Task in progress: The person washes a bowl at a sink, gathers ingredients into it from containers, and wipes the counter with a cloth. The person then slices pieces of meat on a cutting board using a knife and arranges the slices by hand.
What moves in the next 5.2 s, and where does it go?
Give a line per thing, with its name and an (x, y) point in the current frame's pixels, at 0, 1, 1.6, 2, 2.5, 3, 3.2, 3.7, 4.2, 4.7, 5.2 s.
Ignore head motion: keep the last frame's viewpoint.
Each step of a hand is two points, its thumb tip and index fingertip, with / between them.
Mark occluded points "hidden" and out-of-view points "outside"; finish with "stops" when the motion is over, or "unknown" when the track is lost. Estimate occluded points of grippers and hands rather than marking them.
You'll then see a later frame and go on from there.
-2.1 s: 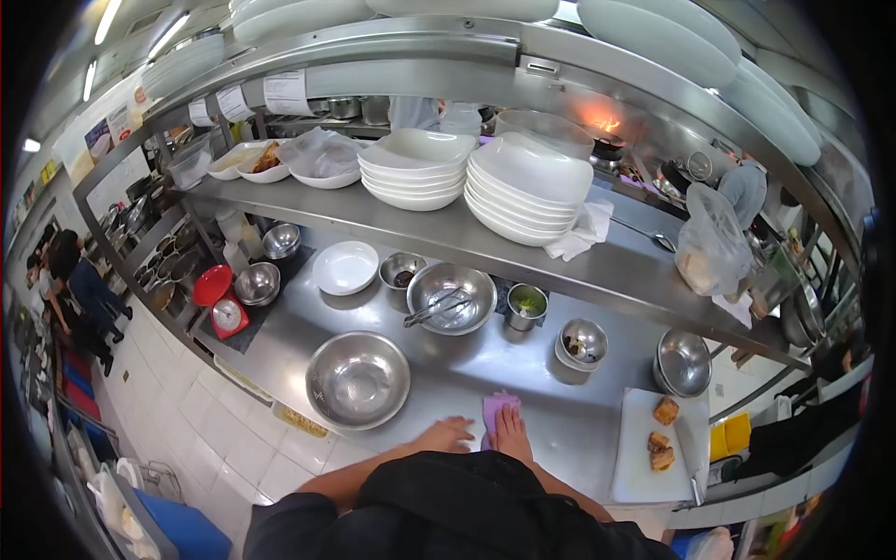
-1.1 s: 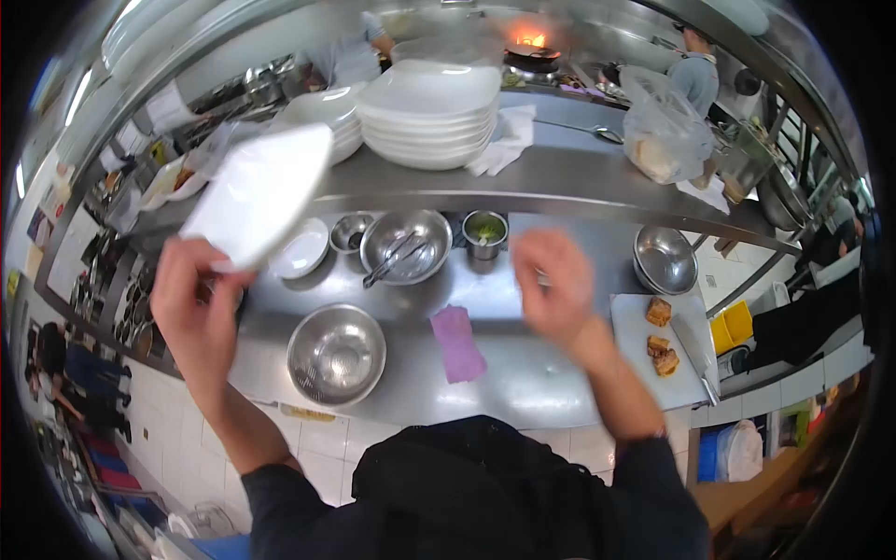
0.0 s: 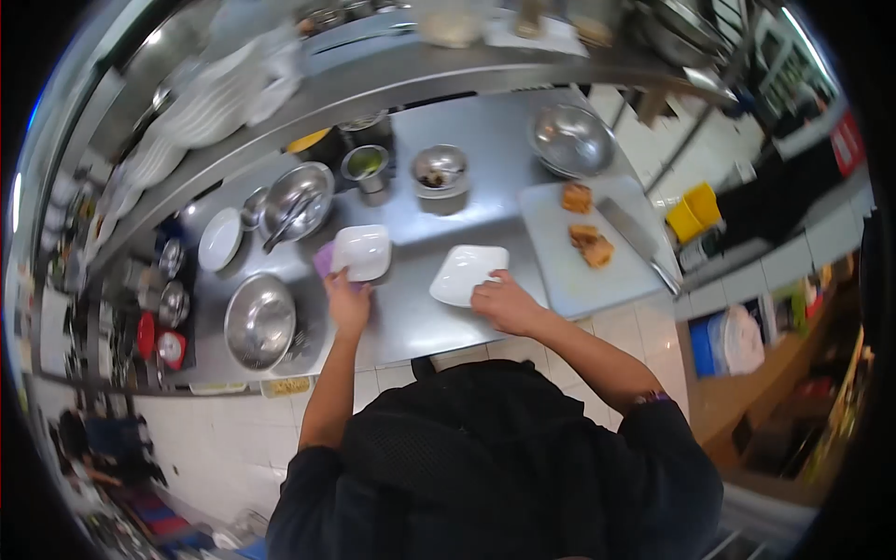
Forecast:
purple cloth: (326, 260) (326, 260) (326, 260) (334, 269) (347, 335) (622, 207) (757, 250) (690, 221) (674, 267) (729, 235) (732, 274)
small white square dish: (361, 252) (410, 238) (410, 238) (364, 250) stops
larger white square dish: (468, 276) (476, 257) stops
steel cleaver knife: (634, 241) (657, 246) (682, 246) (678, 239) (667, 231) (722, 236) (741, 232) (758, 279) (771, 258) (750, 278) (714, 252)
piece of roast pork: (596, 252) (606, 252) (631, 261) stops
left hand: (366, 282)/(346, 265) (611, 251)/(610, 229) (600, 272)/(600, 255) (347, 272)/(334, 266) (352, 333)/(329, 332) (623, 213)/(608, 197) (738, 264)/(756, 257) (687, 215)/(689, 210) (678, 247)/(678, 248) (713, 245)/(730, 239) (720, 279)/(733, 278)
right hand: (478, 309)/(482, 305) (673, 275)/(669, 267) (697, 269)/(691, 263) (688, 268)/(688, 261) (674, 264)/(673, 256) (727, 265)/(725, 256) (748, 278)/(743, 267) (767, 309)/(760, 302) (779, 289)/(774, 277) (768, 312)/(758, 297) (730, 302)/(730, 290)

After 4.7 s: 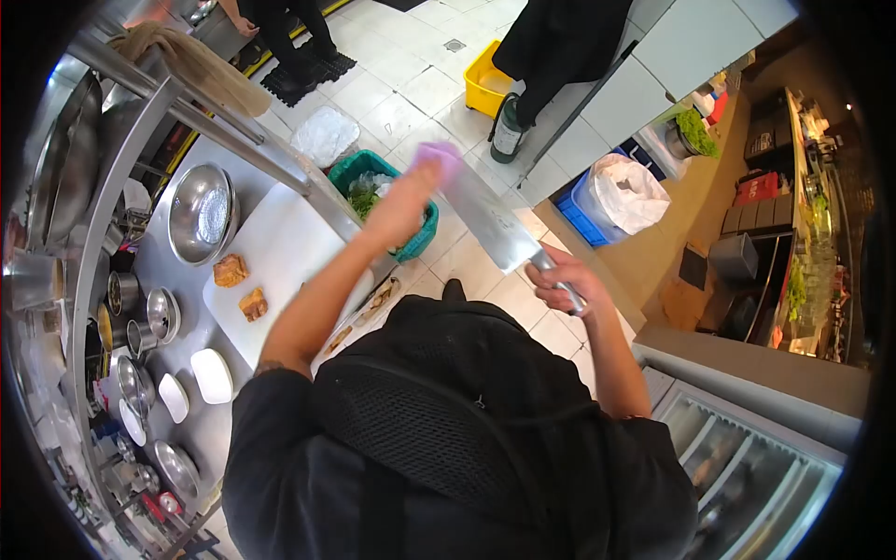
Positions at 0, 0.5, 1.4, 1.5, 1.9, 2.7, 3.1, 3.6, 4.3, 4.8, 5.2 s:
purple cloth: (435, 164) (473, 215) (377, 202) (392, 212) (394, 273) (345, 264) (193, 436) (211, 424) stops
steel cleaver knife: (490, 224) (433, 197) (512, 198) (467, 179) (391, 198) (433, 211) (304, 260) (312, 248) (310, 262) (304, 257) (314, 249)
left hand: (414, 198)/(441, 168) (453, 237)/(480, 219) (359, 196)/(374, 167) (369, 209)/(388, 175) (366, 279)/(383, 214) (302, 254)/(307, 242) (173, 447)/(170, 444) (258, 489)/(258, 465) (253, 467)/(254, 449) (249, 443)/(248, 423) (265, 430)/(269, 405)
right hand: (547, 273)/(522, 246) (492, 255)/(485, 236) (516, 279)/(529, 254) (494, 277)/(503, 246) (437, 264)/(442, 244) (457, 259)/(460, 253) (344, 296)/(339, 283) (342, 286)/(339, 262) (329, 296)/(332, 278) (327, 289)/(334, 280) (338, 289)/(338, 270)

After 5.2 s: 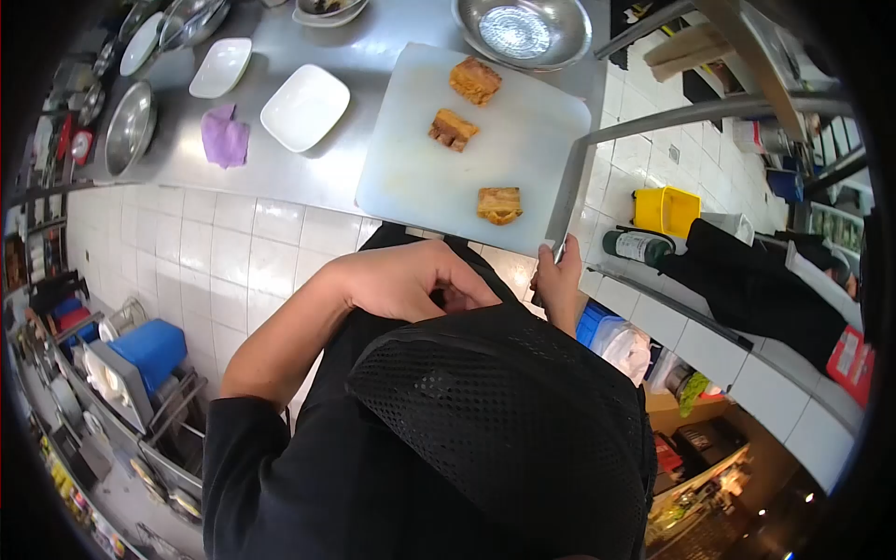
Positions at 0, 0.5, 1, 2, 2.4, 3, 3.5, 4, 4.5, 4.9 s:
steel cleaver knife: (567, 199) (524, 203) (521, 230) (512, 225) (508, 178) (529, 211) (534, 176) (552, 195) (570, 186) (480, 202)
piece of roast pork: (498, 204) (498, 204) (499, 205) (506, 198) (502, 199) (515, 199) (512, 195) (533, 175) (525, 171) (525, 171)
piece of roast pork: (452, 130) (452, 130) (452, 130) (452, 130) (452, 130) (452, 130) (452, 130) (452, 130) (446, 149) (450, 194)
left hand: (460, 336)/(495, 319) (482, 211)/(491, 179) (489, 212)/(495, 185) (483, 206)/(489, 183) (482, 208)/(488, 183) (506, 207)/(508, 175) (507, 209)/(508, 170) (524, 197)/(526, 154) (439, 156)/(454, 130) (441, 204)/(439, 169)
right hand: (544, 244)/(554, 231) (526, 264)/(534, 244) (525, 290)/(537, 271) (514, 287)/(527, 277) (510, 233)/(521, 229) (533, 273)/(546, 264) (530, 234)/(541, 225) (550, 249)/(558, 241) (559, 245)/(563, 241) (501, 258)/(511, 254)

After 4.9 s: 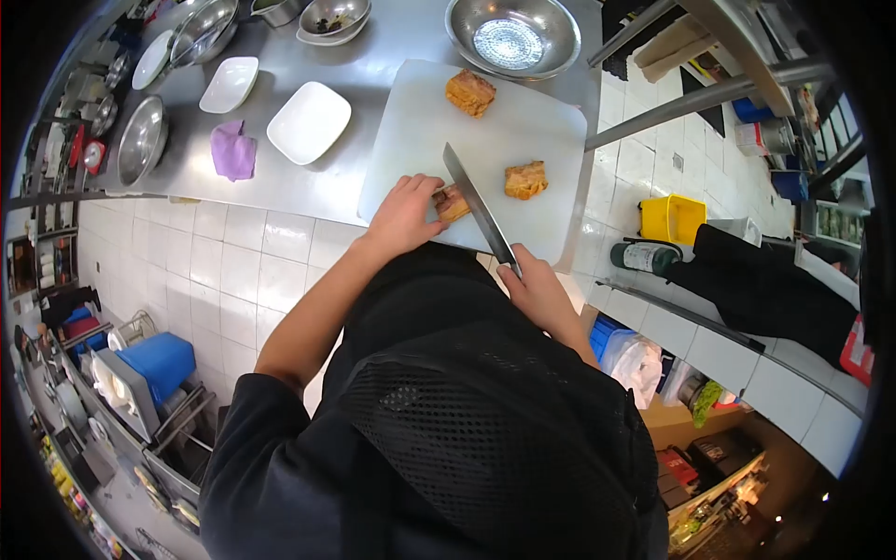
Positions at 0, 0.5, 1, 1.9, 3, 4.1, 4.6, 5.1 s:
steel cleaver knife: (480, 210) (451, 181) (465, 194) (457, 191) (482, 197) (498, 213) (496, 234) (511, 204)
piece of roast pork: (451, 204) (458, 201) (454, 206) (460, 203) (470, 196) (472, 195) (471, 198) (462, 197)
left hand: (442, 213)/(439, 179) (445, 216)/(440, 195) (447, 218)/(446, 188) (444, 215)/(440, 187) (465, 204)/(462, 178) (465, 195)/(462, 175) (461, 191)/(461, 174) (445, 210)/(438, 167)
right hand: (502, 265)/(512, 261) (468, 234)/(478, 223) (484, 248)/(496, 242) (479, 246)/(491, 237) (505, 251)/(513, 245) (515, 267)/(522, 267) (520, 287)/(529, 283) (528, 257)/(534, 254)

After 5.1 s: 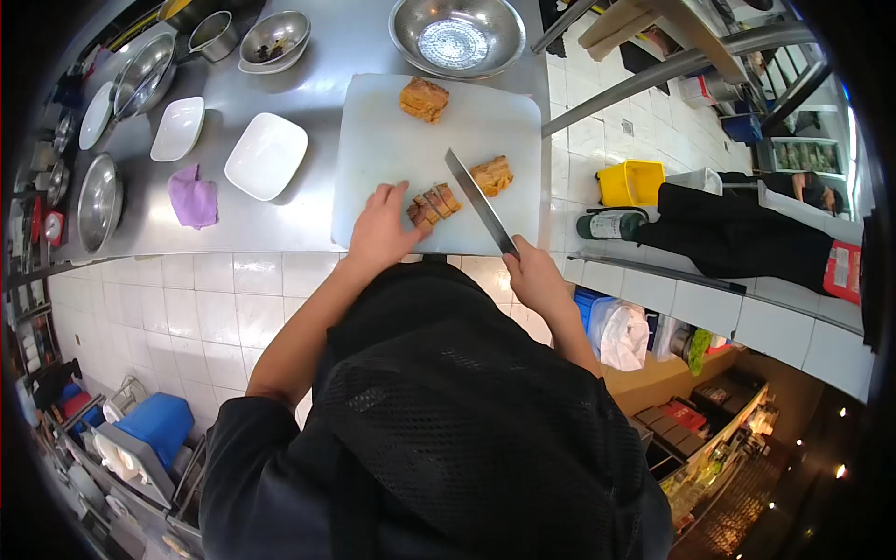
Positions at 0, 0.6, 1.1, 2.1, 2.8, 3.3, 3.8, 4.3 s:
steel cleaver knife: (482, 204) (489, 211) (459, 228) (448, 223) (430, 219) (415, 184) (416, 223) (441, 217)
piece of roast pork: (433, 206) (445, 199) (459, 190) stops
piece of roast pork: (420, 106) (420, 106) (427, 108) (397, 154) (411, 221) (417, 219) (418, 217) (427, 210)
piece of roast pork: (427, 91) (427, 91) (406, 87) (362, 113) stops
left hand: (418, 221)/(404, 180) (433, 205)/(434, 168) (407, 115)/(426, 83) (404, 163)/(385, 114) (405, 238)/(407, 203) (405, 237)/(405, 206) (400, 235)/(400, 208) (417, 224)/(418, 192)
right hand: (507, 252)/(512, 248) (515, 262)/(518, 258) (484, 273)/(482, 262) (464, 278)/(467, 263) (454, 274)/(462, 268) (427, 238)/(438, 230) (432, 278)/(442, 270) (462, 270)/(472, 261)

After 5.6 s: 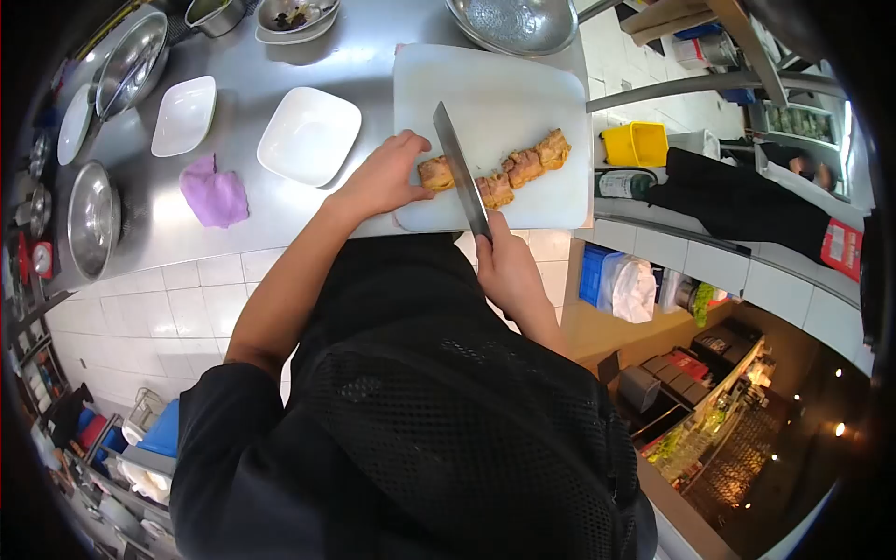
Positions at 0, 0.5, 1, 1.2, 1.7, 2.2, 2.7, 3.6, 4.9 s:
steel cleaver knife: (461, 171) (443, 161) (445, 183) (429, 141) (465, 166) (463, 121) (484, 80) (499, 93) (499, 93)
piece of roast pork: (437, 174) (444, 174) (444, 170) (446, 170) (452, 169) (448, 167) (444, 168) (443, 176) (490, 184)
left hand: (427, 184)/(427, 143) (427, 190)/(432, 159) (423, 186)/(423, 158) (424, 185)/(423, 157) (443, 178)/(446, 148) (443, 177)/(443, 146) (463, 212)/(449, 195) (431, 195)/(417, 169) (478, 209)/(472, 171)
right hand: (481, 236)/(487, 217) (459, 219)/(466, 206) (472, 250)/(479, 238) (440, 205)/(450, 191) (486, 232)/(494, 221) (478, 180)/(487, 166) (529, 114)/(524, 90) (491, 148)/(484, 133) (509, 175)/(496, 159)

